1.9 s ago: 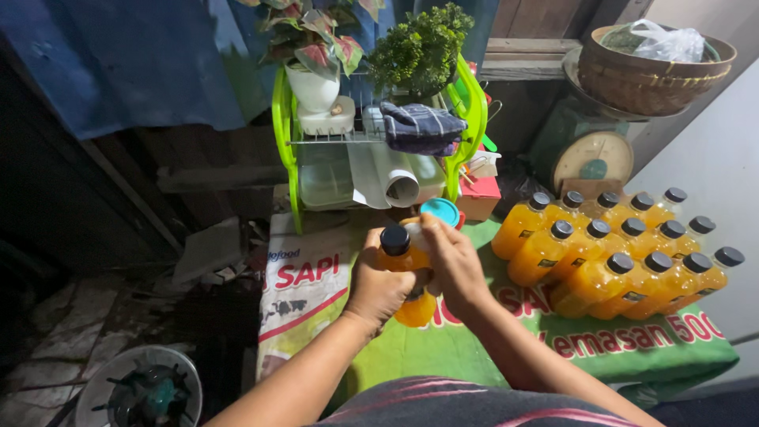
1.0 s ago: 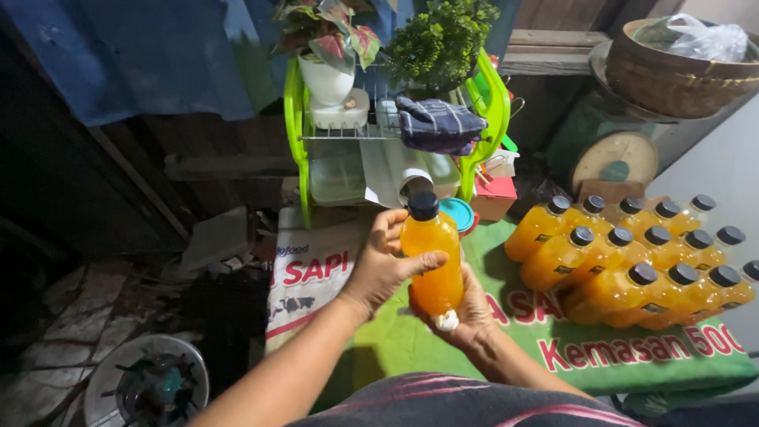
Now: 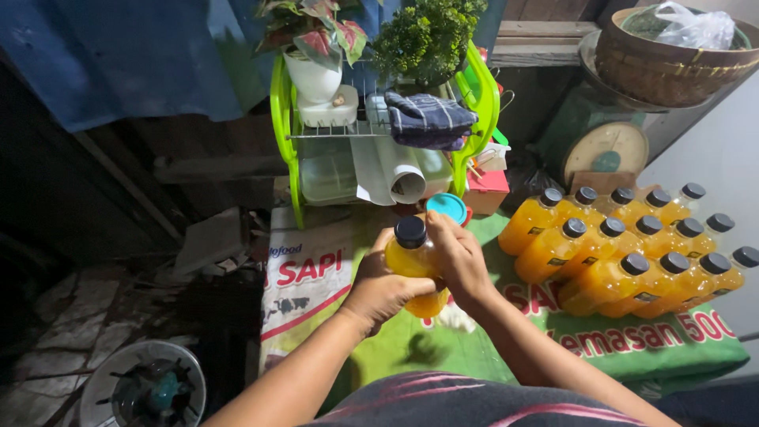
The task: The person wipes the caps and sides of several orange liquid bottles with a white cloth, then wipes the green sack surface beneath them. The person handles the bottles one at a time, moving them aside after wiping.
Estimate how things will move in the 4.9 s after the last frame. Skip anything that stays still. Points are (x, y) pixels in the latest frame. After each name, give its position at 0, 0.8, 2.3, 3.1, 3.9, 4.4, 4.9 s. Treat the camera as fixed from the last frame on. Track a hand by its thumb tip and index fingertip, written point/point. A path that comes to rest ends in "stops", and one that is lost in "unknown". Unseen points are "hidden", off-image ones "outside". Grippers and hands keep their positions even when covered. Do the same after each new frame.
orange juice bottle with black cap: (416, 266) (413, 266) (444, 294) (506, 304) (547, 300) (563, 284) (560, 277)
wad of white wiping tissues: hidden (448, 261) (440, 338) stops
left hand: (441, 284)/(423, 239) (433, 280)/(419, 232) (445, 342)/(439, 275) (496, 338)/(510, 292) (509, 342)/(492, 300) (435, 387)/(419, 350) (427, 381)/(413, 344)
right hand: (433, 215)/(416, 228) (432, 268)/(411, 274) (439, 273)/(462, 267) (515, 249)/(515, 237) (555, 274)/(565, 266) (569, 268)/(577, 257) (571, 262)/(577, 245)

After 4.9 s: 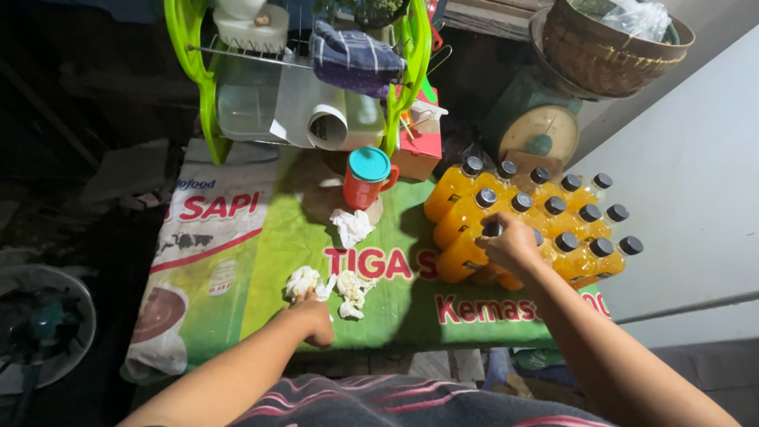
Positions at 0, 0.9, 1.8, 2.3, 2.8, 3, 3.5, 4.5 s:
wad of white wiping tissues: (349, 292) (349, 292) (390, 243) (318, 276) (329, 290) (362, 286) (337, 307) (386, 269)
left hand: (319, 339)/(316, 302) (284, 323)/(225, 266) (285, 313)/(234, 262) (282, 316)/(235, 267) (277, 317)/(231, 271) (275, 315)/(230, 272) (273, 316)/(229, 276) (268, 317)/(228, 285)
right hand: (477, 240)/(487, 224) (360, 317)/(374, 275) (402, 252)/(401, 244) (340, 289)/(334, 274) (337, 307)/(337, 297) (381, 296)/(383, 286) (359, 317)/(357, 305) (382, 270)/(384, 252)

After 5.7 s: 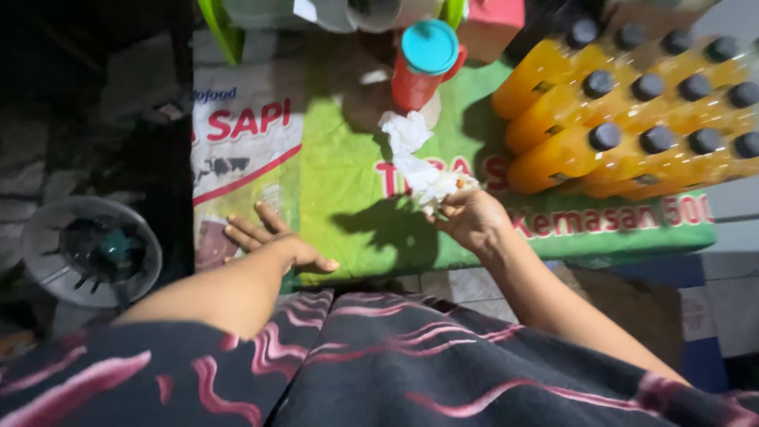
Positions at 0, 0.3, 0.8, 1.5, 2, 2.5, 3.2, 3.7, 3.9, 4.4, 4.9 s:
wad of white wiping tissues: (434, 185) (424, 185) (389, 183) (414, 204) (425, 205) (395, 188) (410, 204) (395, 195) (392, 205) (418, 218) (418, 205)
left hand: (303, 261)/(262, 239) (362, 206)/(334, 191) (340, 173)/(343, 166) (393, 212)/(401, 179) (412, 196)/(423, 183) (384, 176)/(384, 151) (404, 182)/(419, 171) (380, 161)/(391, 159) (381, 159)/(391, 164) (400, 229)/(408, 186) (403, 196)/(404, 170)
right hand: (447, 201)/(444, 172) (441, 208)/(441, 174) (450, 203)/(449, 177) (439, 214)/(425, 185) (448, 210)/(462, 188) (456, 224)/(433, 207) (440, 204)/(435, 190) (432, 220)/(441, 205) (413, 244)/(415, 228) (449, 215)/(453, 206) (459, 207)/(478, 180)

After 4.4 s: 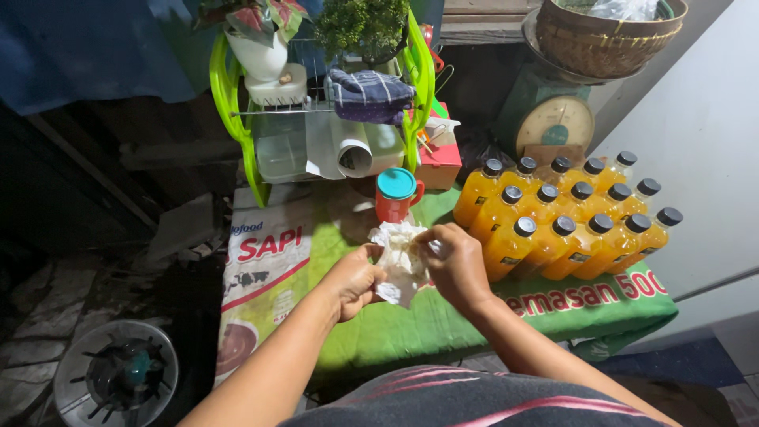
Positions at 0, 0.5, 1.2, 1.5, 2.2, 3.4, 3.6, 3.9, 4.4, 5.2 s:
wad of white wiping tissues: (400, 260) (397, 248) (412, 252) (404, 255) (489, 303) (438, 286) (422, 292) (474, 275) (465, 266) (369, 313)
left hand: (389, 272)/(394, 245) (387, 244)/(387, 230) (390, 256)/(397, 254) (396, 275)/(403, 271) (366, 310)/(337, 277) unknown
right hand: (416, 248)/(418, 243) (421, 242)/(432, 226) (421, 242)/(409, 245) (425, 242)/(409, 251) (494, 291)/(495, 296) (448, 293)/(448, 284) (432, 302)/(439, 288) (482, 282)/(485, 278) (471, 277)/(482, 280) (381, 321)/(383, 310)

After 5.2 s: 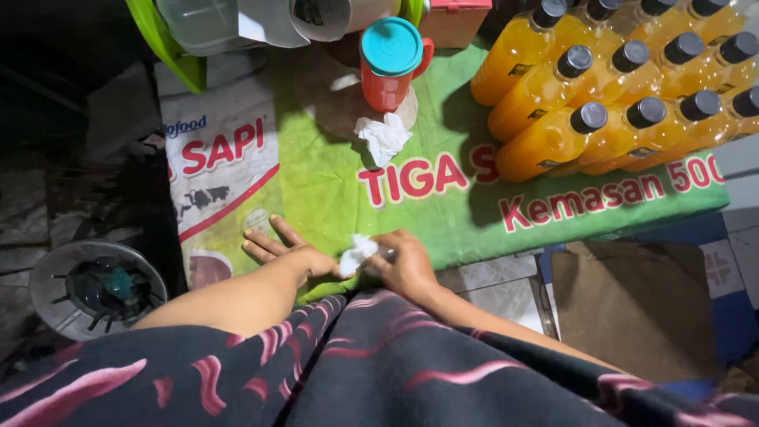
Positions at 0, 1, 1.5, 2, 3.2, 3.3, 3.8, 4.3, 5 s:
red mug with teal lid: (389, 64) (389, 64) (389, 64) (389, 64) (389, 64) (389, 64) (389, 64) (387, 78) (455, 66)
wad of white wiping tissues: (358, 254) (463, 205) (274, 256) (248, 280) (323, 216) (323, 217) (333, 225) stops
left hand: (345, 268)/(270, 223) (288, 221)/(269, 206) (228, 214)/(214, 212) (192, 232)/(186, 233) (291, 271)/(242, 202) (299, 279)/(248, 202) (304, 289)/(247, 201) (308, 289)/(251, 203) (310, 288)/(253, 202)
right hand: (374, 260)/(376, 244) (466, 212)/(479, 205) (283, 259)/(294, 242) (255, 283)/(263, 278) (326, 218)/(341, 204) (328, 213)/(346, 198) (425, 87)/(442, 68) (411, 91)/(423, 88) (460, 91)/(467, 100)

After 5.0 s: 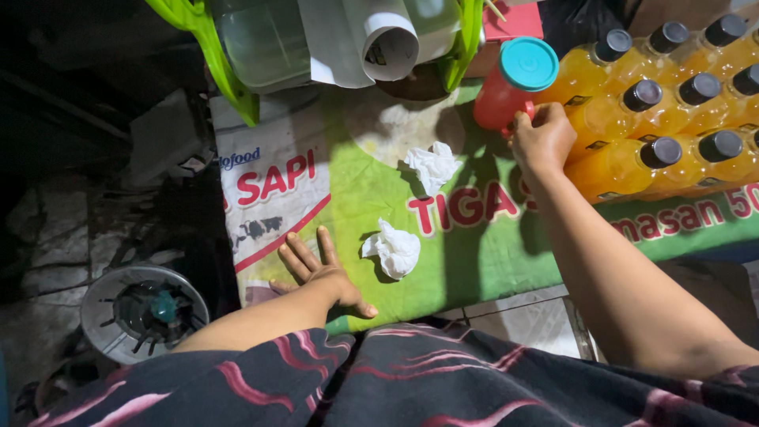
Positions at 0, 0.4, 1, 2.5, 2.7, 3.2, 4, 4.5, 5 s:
red mug with teal lid: (514, 85) (517, 96) (525, 165) (515, 170) stops
wad of white wiping tissues: (391, 249) (391, 249) (391, 249) (391, 249) (380, 241) (429, 163) (366, 161) (505, 87) (443, 104)
right hand: (520, 110)/(528, 119) (522, 123)/(528, 128) (528, 195)/(537, 201) (421, 228)/(420, 208) (386, 265)/(382, 237) (434, 183)/(429, 162) (400, 177)/(384, 148) (511, 80)/(509, 91) (444, 119)/(442, 110)

